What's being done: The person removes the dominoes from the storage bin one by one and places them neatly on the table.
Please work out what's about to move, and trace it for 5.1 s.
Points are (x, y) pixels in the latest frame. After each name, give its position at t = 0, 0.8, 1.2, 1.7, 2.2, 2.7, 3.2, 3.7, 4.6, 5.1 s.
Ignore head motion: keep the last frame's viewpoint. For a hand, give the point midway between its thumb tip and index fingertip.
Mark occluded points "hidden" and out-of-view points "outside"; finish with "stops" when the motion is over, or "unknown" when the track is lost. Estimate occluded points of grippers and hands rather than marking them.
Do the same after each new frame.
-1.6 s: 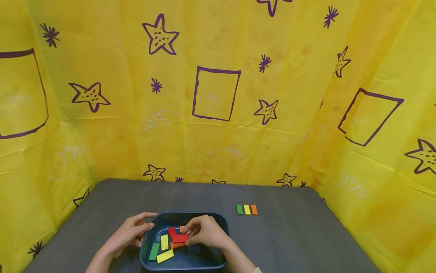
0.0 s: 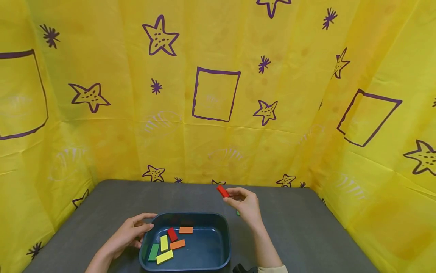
red domino: (223, 191) (253, 183) (261, 186) (262, 194) (262, 204) (262, 209) stops
right hand: (223, 197) (253, 188) (260, 191) (262, 200) (263, 209) (262, 214) (261, 215) (261, 214) (260, 207) (247, 201)

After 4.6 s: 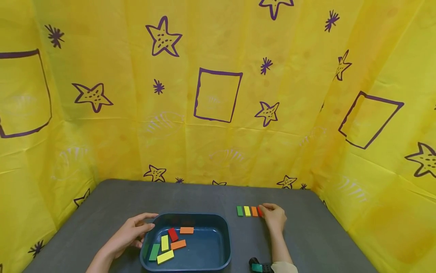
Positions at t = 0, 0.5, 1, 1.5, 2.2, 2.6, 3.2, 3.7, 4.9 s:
right hand: (260, 208) (248, 201) (232, 200) (211, 209) (186, 224) (177, 232) (180, 243) (179, 248) (180, 241)

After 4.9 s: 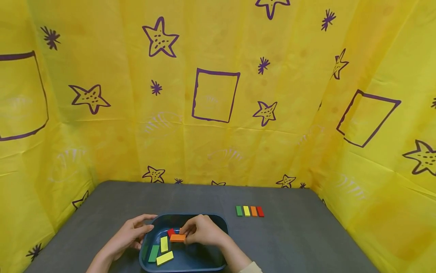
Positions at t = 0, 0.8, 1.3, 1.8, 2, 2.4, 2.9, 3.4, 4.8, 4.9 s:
orange domino: (178, 238) (198, 213) (219, 195) (239, 185) (245, 184) (260, 183) (267, 191) (268, 203) (267, 211) (267, 211)
right hand: (179, 242) (199, 217) (219, 200) (240, 191) (246, 190) (260, 189) (268, 196) (269, 208) (267, 216) (268, 216)

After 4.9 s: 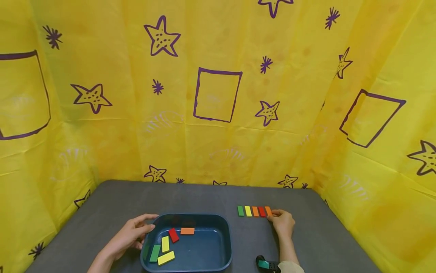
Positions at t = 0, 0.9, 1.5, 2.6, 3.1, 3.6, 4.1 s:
right hand: (269, 216) (271, 213) (267, 204) (236, 199) (218, 204) (201, 211) (189, 223)

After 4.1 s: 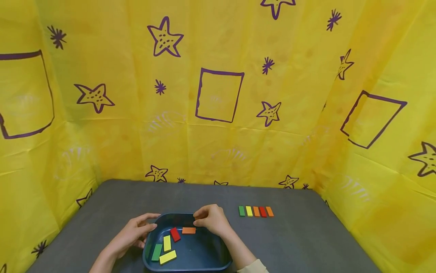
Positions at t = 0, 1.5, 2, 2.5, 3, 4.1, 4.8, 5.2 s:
orange domino: (189, 231) (188, 236) (187, 233) (187, 223) (194, 215) (227, 190) (254, 184) (265, 188)
right hand: (190, 222) (187, 241) (187, 238) (186, 227) (193, 219) (228, 194) (254, 189) (266, 192)

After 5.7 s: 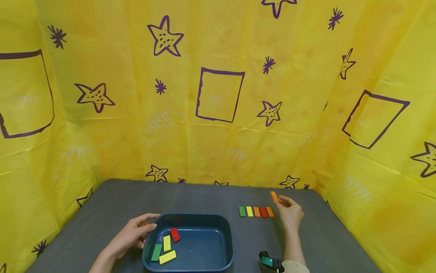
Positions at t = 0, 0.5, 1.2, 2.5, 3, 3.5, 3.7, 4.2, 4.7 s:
orange domino: (275, 197) (277, 207) (277, 211) stops
right hand: (276, 201) (279, 211) (279, 215) (283, 211) (278, 200) (267, 188) (263, 186) (249, 188) (230, 194)

